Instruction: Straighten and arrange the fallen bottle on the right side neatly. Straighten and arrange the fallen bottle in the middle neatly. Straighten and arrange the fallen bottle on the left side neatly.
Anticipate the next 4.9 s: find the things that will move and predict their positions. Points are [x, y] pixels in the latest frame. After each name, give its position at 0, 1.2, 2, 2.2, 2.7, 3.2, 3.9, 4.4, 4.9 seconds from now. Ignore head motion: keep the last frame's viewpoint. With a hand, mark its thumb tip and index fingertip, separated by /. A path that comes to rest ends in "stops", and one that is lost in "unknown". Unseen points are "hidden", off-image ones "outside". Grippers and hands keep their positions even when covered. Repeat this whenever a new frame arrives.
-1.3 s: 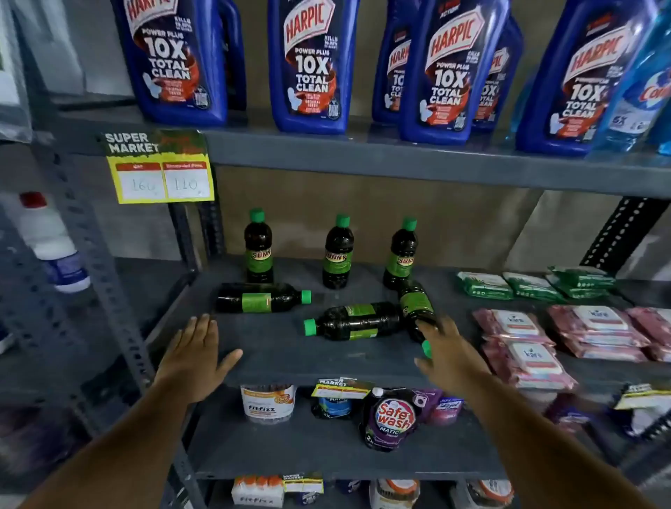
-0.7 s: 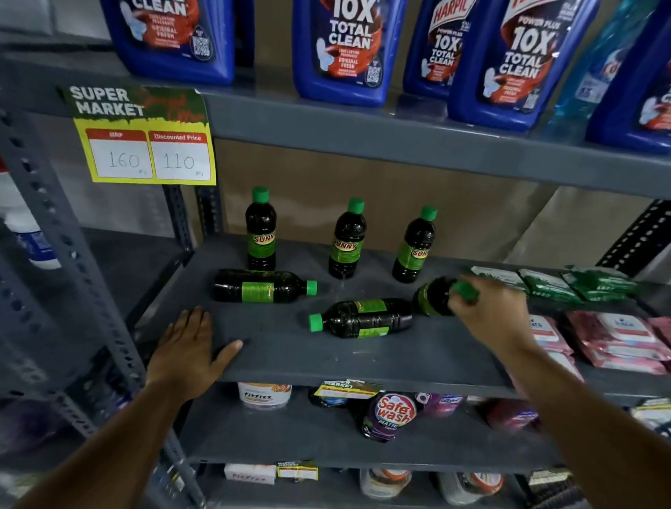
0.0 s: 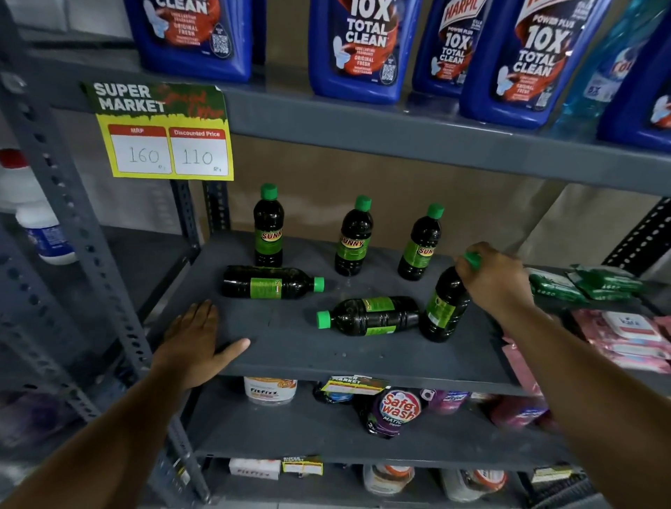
dark Sunny bottle with green cap and label: [448, 301] [445, 285] [438, 280] stops
dark Sunny bottle with green cap and label: [372, 316] [372, 316] [359, 295] [372, 281] [372, 280] [366, 279] stops
dark Sunny bottle with green cap and label: [269, 283] [269, 283] [269, 283] [269, 283] [269, 283] [269, 283] [266, 287] [275, 273] [278, 270]
left hand: [245, 338]/[210, 304] [244, 341]/[208, 302] [246, 341]/[208, 301] [245, 340]/[208, 301] [245, 340]/[208, 300] [245, 340]/[209, 301] [233, 329]/[207, 302] stops
right hand: [456, 260]/[473, 256] [428, 294]/[459, 278] [366, 315]/[373, 276] [359, 300]/[381, 273] [354, 297]/[387, 270] [347, 297]/[386, 266] [312, 295]/[294, 266] [275, 237]/[259, 223] [273, 273]/[280, 230]

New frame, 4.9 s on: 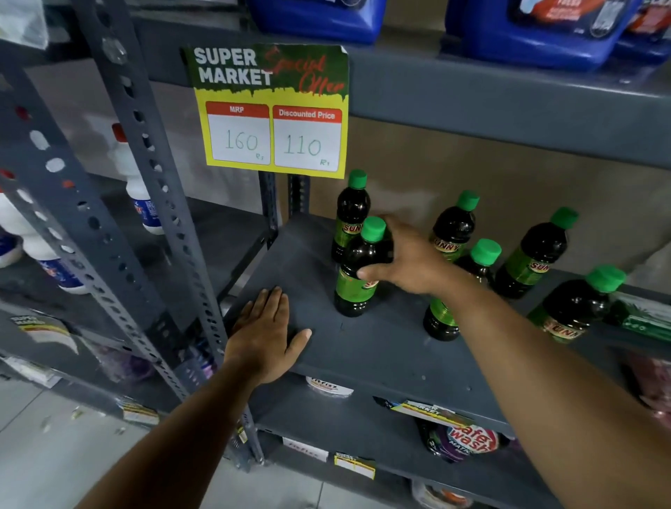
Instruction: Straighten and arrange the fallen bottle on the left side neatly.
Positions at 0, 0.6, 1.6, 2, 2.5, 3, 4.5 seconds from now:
dark Sunny bottle with green cap and label: [569, 311] [569, 311] [563, 315] [564, 321] [576, 363] stops
dark Sunny bottle with green cap and label: [360, 270] [357, 267] [355, 265] [355, 265] [355, 265] [355, 265] [338, 302]
right hand: [355, 274]/[366, 225] [353, 302]/[363, 260] [517, 327]/[581, 310] [517, 343]/[560, 327] [522, 388]/[564, 371] [427, 319]/[497, 283] [315, 337]/[340, 310]

